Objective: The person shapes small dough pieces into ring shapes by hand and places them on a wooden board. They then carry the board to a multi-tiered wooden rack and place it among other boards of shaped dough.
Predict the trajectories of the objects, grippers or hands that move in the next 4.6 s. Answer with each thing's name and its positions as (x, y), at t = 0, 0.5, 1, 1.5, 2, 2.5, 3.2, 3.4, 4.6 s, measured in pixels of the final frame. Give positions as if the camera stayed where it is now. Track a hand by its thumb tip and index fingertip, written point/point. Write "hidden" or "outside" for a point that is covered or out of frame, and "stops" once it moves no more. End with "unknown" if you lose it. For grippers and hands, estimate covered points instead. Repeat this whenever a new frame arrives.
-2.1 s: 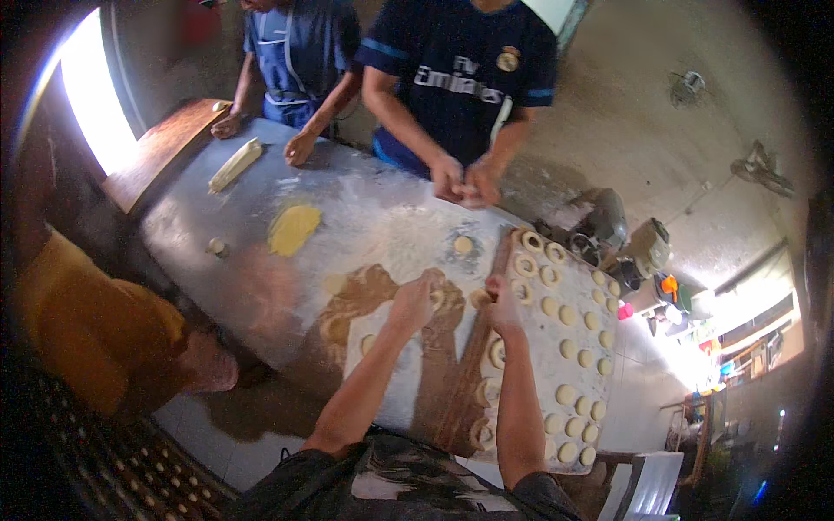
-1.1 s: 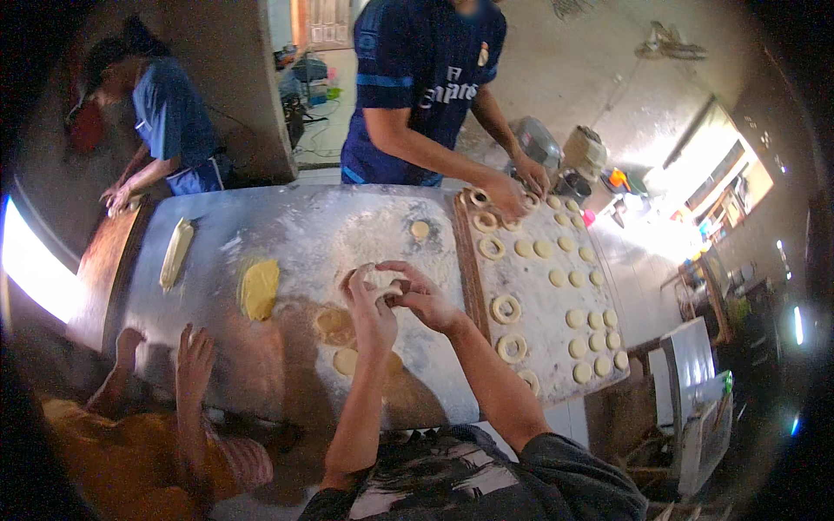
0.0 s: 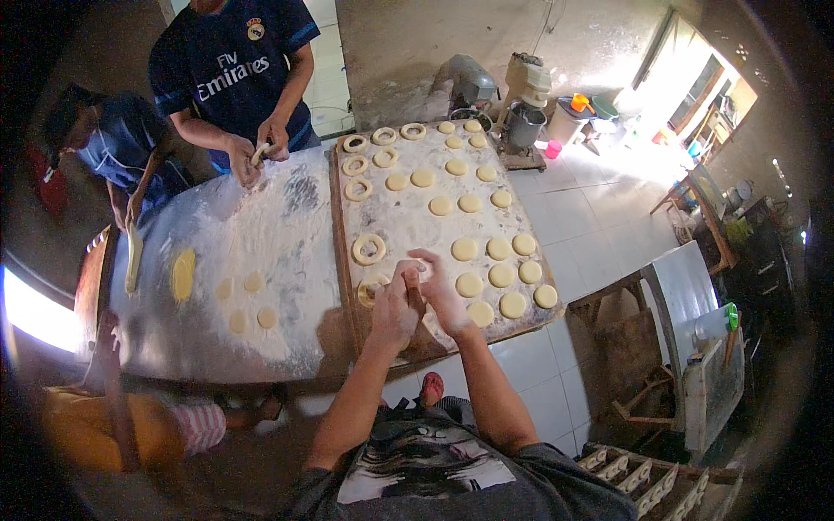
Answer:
dough piece shaped into a ring: (420, 284) (431, 332) stops
dough piece shaped into a ring: (480, 313) (475, 302) (471, 292) (279, 244) (254, 260) (287, 263) (416, 266) (433, 274) (413, 293)
dough piece shaped into a ring: (469, 284) (469, 284) (441, 256) (291, 309) (291, 309) (291, 309) (291, 309) (291, 309) (274, 301)
left hand: (411, 272)/(414, 269) (422, 277)/(401, 260) (435, 260)/(434, 247) (269, 283)/(264, 272) (253, 260)/(245, 249) (267, 251)/(264, 242) (406, 253)/(406, 247) (415, 252)/(413, 243) (267, 310)/(263, 303)
right hand: (458, 262)/(428, 259) (458, 289)/(483, 268) (474, 290)/(478, 267) (280, 246)/(285, 239) (259, 246)/(254, 220) (274, 245)/(272, 229) (427, 247)/(412, 233) (456, 238)/(428, 231) (274, 301)/(278, 284)

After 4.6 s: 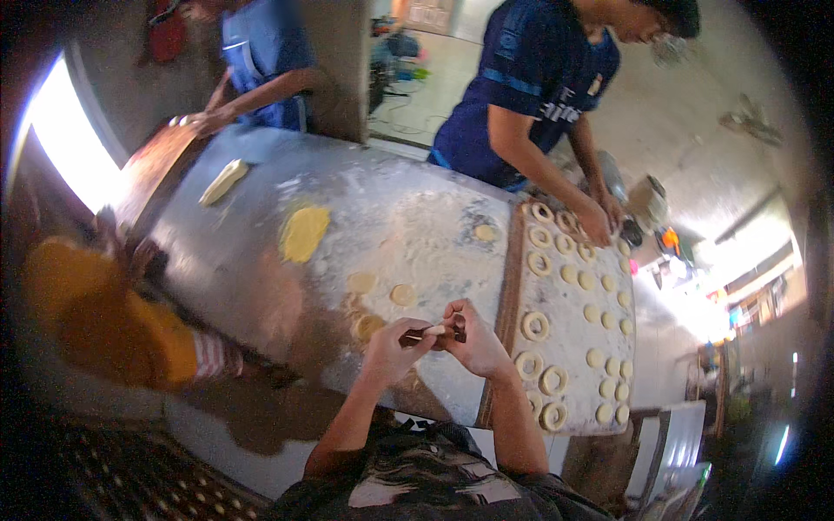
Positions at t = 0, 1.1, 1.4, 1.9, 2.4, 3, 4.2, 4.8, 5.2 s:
dough piece shaped into a ring: (434, 331) (554, 378) (584, 403) (611, 418) (619, 427) (590, 427) hidden (584, 417) (584, 417)
dough piece shaped into a ring: (605, 414) (605, 414) (605, 414) (605, 414) hidden hidden (436, 278) (442, 290) (472, 308)
dough piece shaped into a ring: (594, 358) (594, 358) (594, 358) (594, 358) (594, 358) (594, 358) (433, 341) (433, 361) (433, 361)
left hand: (430, 341)/(422, 328) (539, 378)/(540, 361) (576, 389)/(572, 365) (600, 403)/(597, 393) (608, 403)/(606, 396) (604, 390)/(597, 364) (439, 358)/(444, 347) (441, 299)/(439, 282) (470, 297)/(468, 275)
right hand: (439, 334)/(447, 317) (582, 355)/(568, 346) (605, 388)/(584, 372) (628, 402)/(618, 377) (637, 417)/(631, 386) (612, 394)/(614, 381) (444, 282)/(447, 267) (443, 271)/(461, 246) (508, 298)/(495, 275)

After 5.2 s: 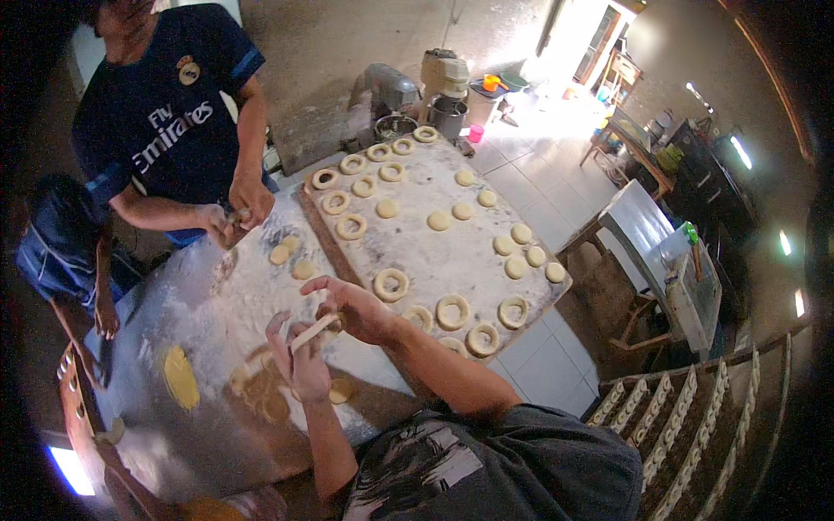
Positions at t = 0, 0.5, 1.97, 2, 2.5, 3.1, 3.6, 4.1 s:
dough piece shaped into a ring: (313, 331) (440, 296) (479, 285) stops
dough piece shaped into a ring: (516, 266) (516, 266) (512, 246) (510, 245) (353, 284) (271, 342) (294, 340) (428, 323)
left hand: (293, 332)/(278, 315) (426, 281)/(426, 277) (496, 239)/(491, 233) (492, 238)/(487, 232) (325, 302)/(322, 298) (283, 344)/(276, 343) (306, 345)/(291, 336) (396, 321)/(392, 313)
right hand: (325, 299)/(305, 287) (456, 262)/(428, 247) (507, 256)/(509, 248) (509, 251)/(510, 242) (365, 280)/(360, 271) (286, 330)/(280, 316) (309, 330)/(289, 299) (411, 314)/(389, 289)

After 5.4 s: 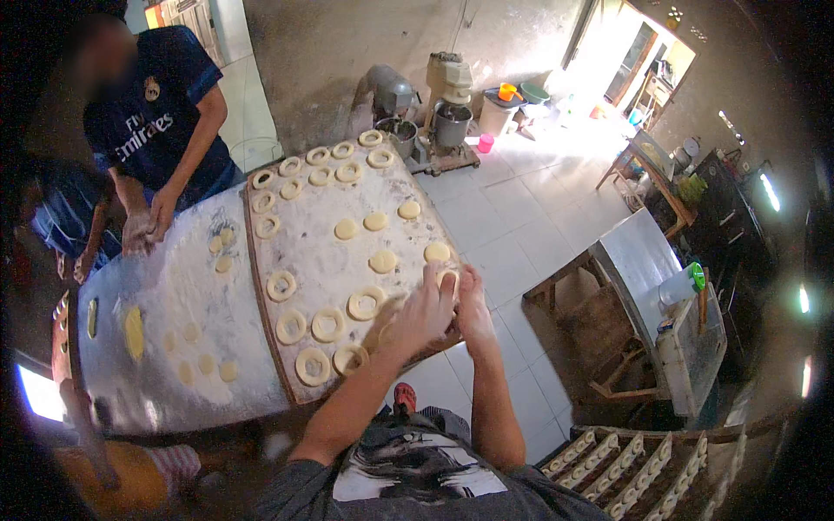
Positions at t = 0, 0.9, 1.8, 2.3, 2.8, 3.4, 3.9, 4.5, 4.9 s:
dough piece shaped into a ring: (448, 283) (433, 327) stops
dough piece shaped into a ring: hidden (463, 299) (189, 295) (153, 300) (148, 311) (218, 307) (348, 283) (408, 291) (408, 291)
flat dough disc: hidden (451, 276) (171, 321) (195, 329) stops
left hand: (448, 280)/(436, 270) (457, 282)/(450, 270) (183, 314)/(177, 307) (160, 305)/(167, 300) (160, 312)/(148, 302) (200, 296)/(213, 290) (348, 272)/(349, 267) (401, 261)/(383, 233) (398, 258)/(386, 244)
right hand: (460, 280)/(470, 267) (465, 297)/(478, 293) (201, 294)/(203, 283) (164, 301)/(169, 262) (156, 304)/(156, 284) (219, 270)/(220, 263) (373, 249)/(360, 243) (416, 266)/(444, 242) (439, 256)/(458, 240)

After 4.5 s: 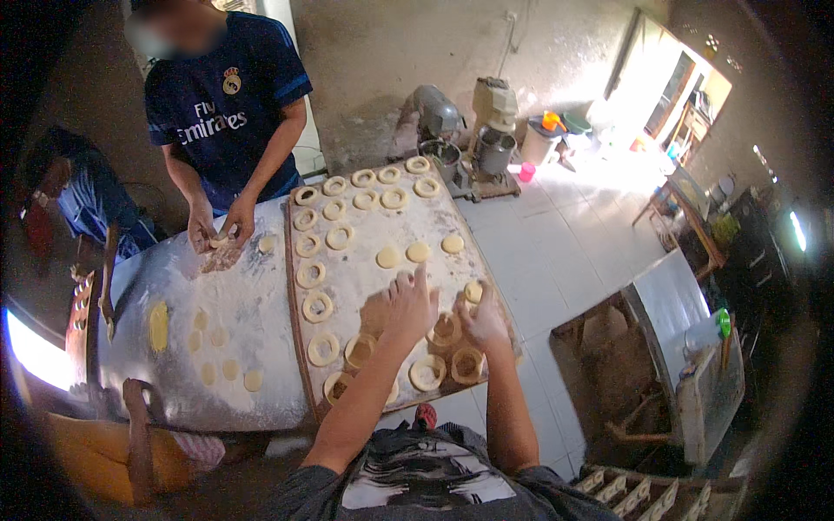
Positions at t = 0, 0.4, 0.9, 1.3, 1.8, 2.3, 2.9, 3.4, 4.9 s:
dough piece shaped into a ring: (474, 292) (481, 288) (320, 290) (236, 296) (206, 315) (208, 339) (370, 344) (507, 342) (498, 353)
dough piece shaped into a ring: (427, 293) (431, 290) (255, 320) (235, 344) stops
left hand: (440, 299)/(424, 268) (437, 294)/(425, 278) (270, 318)/(265, 308) (227, 326)/(223, 317) (205, 322)/(203, 311) (198, 329)/(205, 317) (369, 323)/(374, 321) (506, 320)/(504, 318) (230, 358)/(227, 353)
right hand: (454, 304)/(484, 282) (477, 294)/(498, 280) (322, 288)/(319, 273) (238, 296)/(236, 284) (210, 314)/(208, 283) (213, 318)/(222, 303) (395, 316)/(381, 293) (535, 326)/(530, 304) (242, 348)/(250, 337)

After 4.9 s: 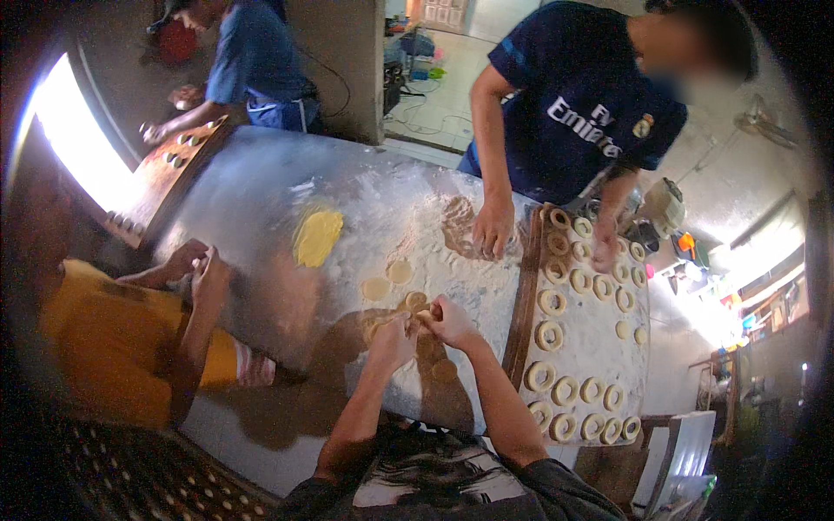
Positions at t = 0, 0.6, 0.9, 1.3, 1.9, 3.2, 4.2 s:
dough piece shaped into a ring: (444, 371) (444, 371) (444, 371) (444, 371) (444, 371) hidden (432, 356)
dough piece shaped into a ring: (422, 317) (465, 315) (505, 343) (592, 372) (656, 406) (635, 394) (635, 394)
left hand: (420, 326)/(411, 316) (449, 311)/(450, 288) (493, 328)/(499, 318) (589, 346)/(585, 344) (659, 383)/(655, 382) (512, 330)/(505, 317) (430, 356)/(433, 339)
right hand: (426, 317)/(437, 309) (460, 316)/(473, 288) (523, 324)/(516, 314) (617, 351)/(601, 332) (679, 394)/(667, 374) (584, 357)/(583, 346) (437, 341)/(448, 322)

